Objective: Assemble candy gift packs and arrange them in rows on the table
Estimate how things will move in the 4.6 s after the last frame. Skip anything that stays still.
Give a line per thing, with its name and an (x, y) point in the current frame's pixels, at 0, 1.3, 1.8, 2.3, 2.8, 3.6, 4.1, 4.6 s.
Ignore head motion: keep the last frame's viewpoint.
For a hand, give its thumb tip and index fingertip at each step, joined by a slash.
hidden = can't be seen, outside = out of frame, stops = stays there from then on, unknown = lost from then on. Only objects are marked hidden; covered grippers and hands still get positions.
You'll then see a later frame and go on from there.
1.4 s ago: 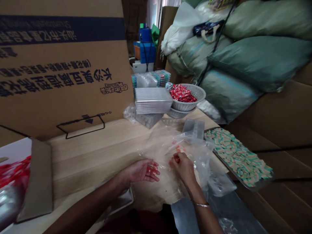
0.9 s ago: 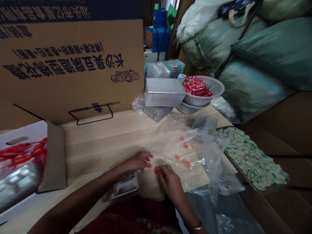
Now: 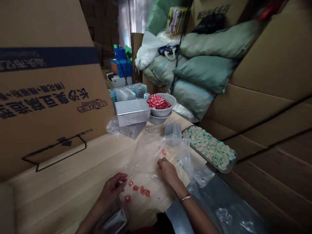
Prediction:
large clear plastic bag: (168, 156) (168, 156) (168, 156) (168, 156) (170, 161) (178, 169) (224, 181) (196, 170)
stack of clear plastic trays: (113, 218) (113, 218) (113, 218) (113, 218) (113, 218) (113, 218) (113, 218) (100, 227)
bunch of small orange sachets: (164, 153) hidden (160, 181) (165, 158) (157, 197) (157, 182) stops
left hand: (126, 181)/(127, 177) (126, 174)/(127, 163) (126, 199)/(129, 186) (127, 210)/(127, 195) (151, 179)/(144, 158) (143, 159)/(146, 161) (150, 193)/(153, 181) (110, 208)/(116, 196)
right hand: (162, 165)/(158, 165) (160, 145)/(160, 148) (162, 177)/(159, 179) (164, 158)/(162, 158) (159, 199)/(156, 203) (161, 185)/(164, 173) (199, 181)/(197, 174) unknown

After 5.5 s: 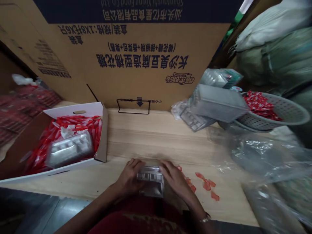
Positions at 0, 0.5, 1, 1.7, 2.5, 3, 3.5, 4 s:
stack of clear plastic trays: (150, 180) (144, 167) (151, 168) (150, 166) (148, 166) (148, 168) (150, 166) (145, 180)
left hand: (143, 181)/(147, 165) (136, 179)/(140, 176) (142, 182)/(141, 172) (145, 182)/(145, 175) (140, 184)/(146, 174) (144, 185)/(144, 176) (146, 181)/(142, 176) (139, 167)/(139, 165)
right hand: (161, 168)/(158, 164) (146, 192)/(147, 184) (150, 182)/(149, 183) (150, 181)/(149, 183) (149, 183)/(144, 181) (151, 183)/(147, 186) (152, 182)/(148, 183) (160, 169)/(158, 172)

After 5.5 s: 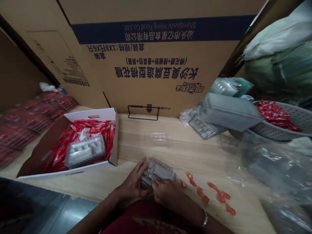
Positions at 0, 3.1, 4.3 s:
stack of clear plastic trays: (157, 175) (57, 144) (57, 144)
left hand: (149, 192)/(148, 164) (111, 127)/(111, 126) (150, 147)/(150, 141)
right hand: (155, 192)/(154, 193) (158, 160)/(152, 157) (156, 150)/(153, 153)

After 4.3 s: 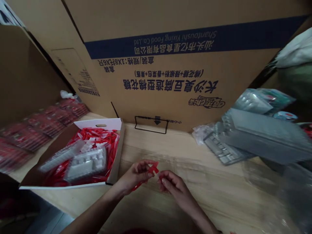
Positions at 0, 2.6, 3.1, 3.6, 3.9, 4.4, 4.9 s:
red candy tube: (146, 175) (155, 155) stops
red candy tube: hidden (162, 168) (158, 170) (154, 171) (154, 171) (166, 185) (184, 199)
left hand: (155, 174)/(156, 163) (97, 121)/(99, 120) (104, 157)/(108, 150) (119, 134)/(123, 134) (116, 132)/(118, 126) (149, 168)/(151, 174) (177, 184)/(178, 195)

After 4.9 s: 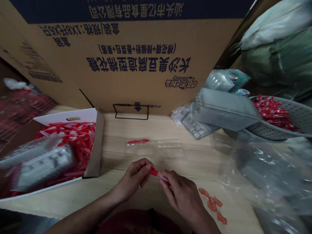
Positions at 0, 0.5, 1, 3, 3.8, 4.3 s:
red candy tube: (158, 175) (155, 162) (175, 140) (163, 146) stops
red patterned packet: hidden hidden hidden hidden (164, 174) (125, 159)
red patterned packet: hidden hidden hidden hidden (171, 176) (166, 159)
left hand: (153, 164)/(155, 172) (161, 163)/(156, 168) (177, 140)/(176, 139) (155, 161)/(156, 150) (167, 171)/(166, 167) (124, 159)/(124, 156)
right hand: (164, 180)/(159, 175) (160, 175)/(155, 159) (230, 206)/(224, 200) (289, 115)/(291, 114) (176, 168)/(174, 167) (171, 158)/(168, 156)

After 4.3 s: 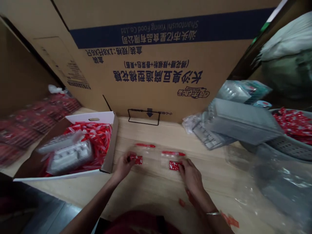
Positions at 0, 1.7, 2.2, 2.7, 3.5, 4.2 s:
red patterned packet: (136, 159) (147, 154) stops
bunch of small green sachets: hidden hidden hidden (198, 193) (154, 177) (154, 177)
small green sachet: hidden hidden hidden hidden (206, 205) (179, 198)
left hand: (136, 159)/(136, 157) (147, 167)/(150, 164) (149, 176)/(151, 168) (155, 183)/(157, 180) (146, 169)/(148, 170) (146, 175)/(145, 177)

